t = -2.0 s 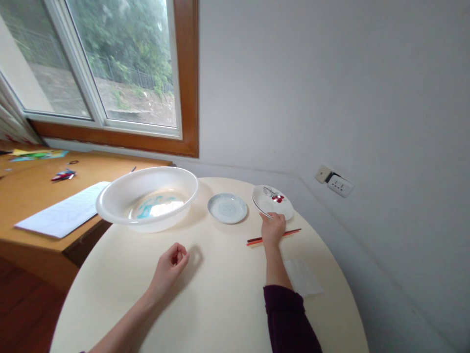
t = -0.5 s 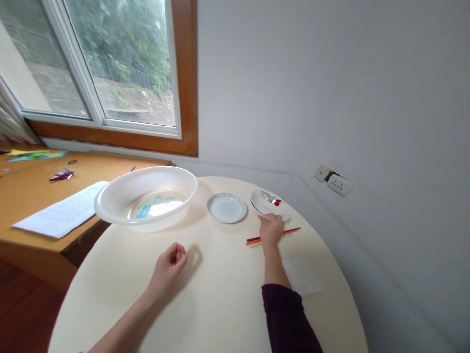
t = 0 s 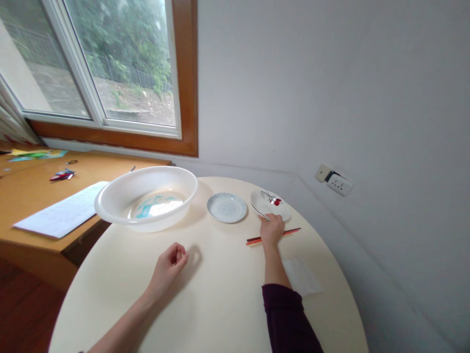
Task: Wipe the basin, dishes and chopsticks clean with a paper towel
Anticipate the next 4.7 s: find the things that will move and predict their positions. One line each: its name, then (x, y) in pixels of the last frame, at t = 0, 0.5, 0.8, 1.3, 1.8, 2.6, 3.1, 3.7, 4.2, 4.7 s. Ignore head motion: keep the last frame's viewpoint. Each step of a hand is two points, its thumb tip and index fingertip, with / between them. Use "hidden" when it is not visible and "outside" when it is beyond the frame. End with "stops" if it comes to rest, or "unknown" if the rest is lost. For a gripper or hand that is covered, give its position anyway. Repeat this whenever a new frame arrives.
right hand: (264, 214)/(264, 216) (263, 214)/(263, 217) (263, 215)/(263, 216) (263, 216)/(263, 216) (263, 216)/(264, 215) (262, 217)/(267, 209) (260, 220)/(272, 206) (249, 233)/(254, 221) (249, 245)/(257, 234) (242, 247)/(252, 237)

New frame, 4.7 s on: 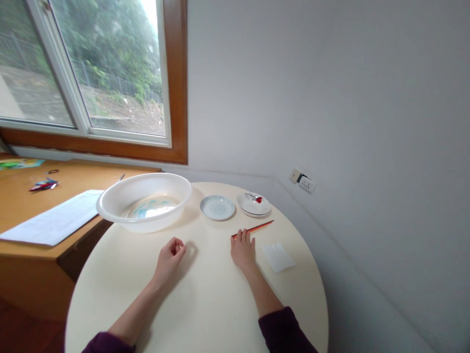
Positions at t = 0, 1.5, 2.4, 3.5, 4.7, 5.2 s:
bunch of colored chopsticks: (253, 229) (230, 237) (211, 251) stops
left hand: (187, 245)/(183, 250) (186, 244)/(183, 249) (190, 258)/(193, 249) stops
right hand: (233, 238)/(240, 230) (231, 239)/(226, 237) (208, 255)/(206, 251) stops

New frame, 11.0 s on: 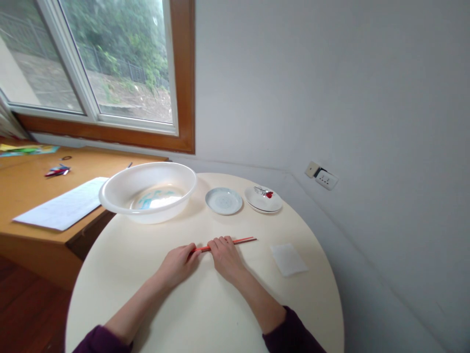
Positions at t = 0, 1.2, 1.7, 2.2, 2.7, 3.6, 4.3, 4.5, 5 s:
bunch of colored chopsticks: (220, 245) (211, 221) (219, 223) (219, 221) (214, 226) (211, 227) (208, 229) (213, 227) (211, 221)
left hand: (199, 251)/(195, 259) (196, 239)/(193, 253) (205, 244)/(204, 257) (207, 248)/(210, 259) (208, 252)/(210, 261) (207, 254)/(208, 265) (208, 261)/(209, 266) (208, 260)/(207, 265) (211, 252)/(216, 246)
right hand: (215, 249)/(210, 250) (212, 242)/(210, 243) (205, 241)/(199, 241) (206, 242)/(201, 244) (204, 245)/(202, 246) (203, 248)/(201, 248) (200, 250)/(199, 249) (202, 247)/(200, 248) (206, 238)/(202, 245)

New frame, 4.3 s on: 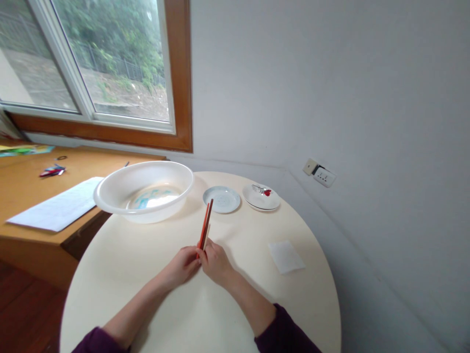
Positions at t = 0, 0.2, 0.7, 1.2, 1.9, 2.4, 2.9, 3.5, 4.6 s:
bunch of colored chopsticks: (205, 227) (210, 225) (207, 220) (202, 221) (207, 221) (207, 220) (208, 217) (223, 188) (228, 192)
left hand: (205, 260)/(205, 265) (205, 259)/(204, 264) (208, 251)/(213, 245) (205, 250)/(201, 259) (211, 252)/(211, 258) (208, 250)/(206, 255) (211, 250)/(208, 257) (210, 246)/(211, 251) (210, 247)/(210, 253)
right hand: (197, 249)/(196, 248) (199, 246)/(196, 247) (202, 237)/(199, 244) (199, 236)/(195, 247) (204, 233)/(200, 243) (203, 233)/(199, 244) (203, 230)/(200, 241) (225, 203)/(224, 207) (229, 198)/(231, 201)

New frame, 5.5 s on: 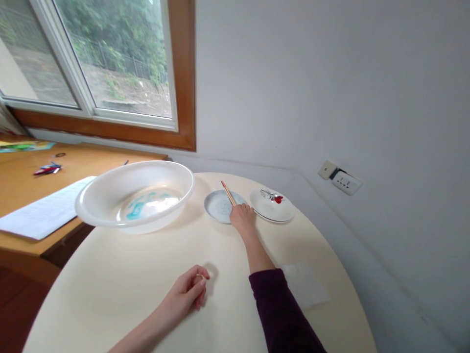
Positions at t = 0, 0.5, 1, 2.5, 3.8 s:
left hand: (210, 277)/(209, 281) (210, 276)/(208, 281) (209, 276)/(208, 282) (206, 272)/(205, 279) (163, 253)/(164, 253)
right hand: (234, 207)/(237, 209) (234, 206)/(238, 207) (235, 206)/(236, 203) (252, 181)/(244, 178) (192, 278)/(185, 274)

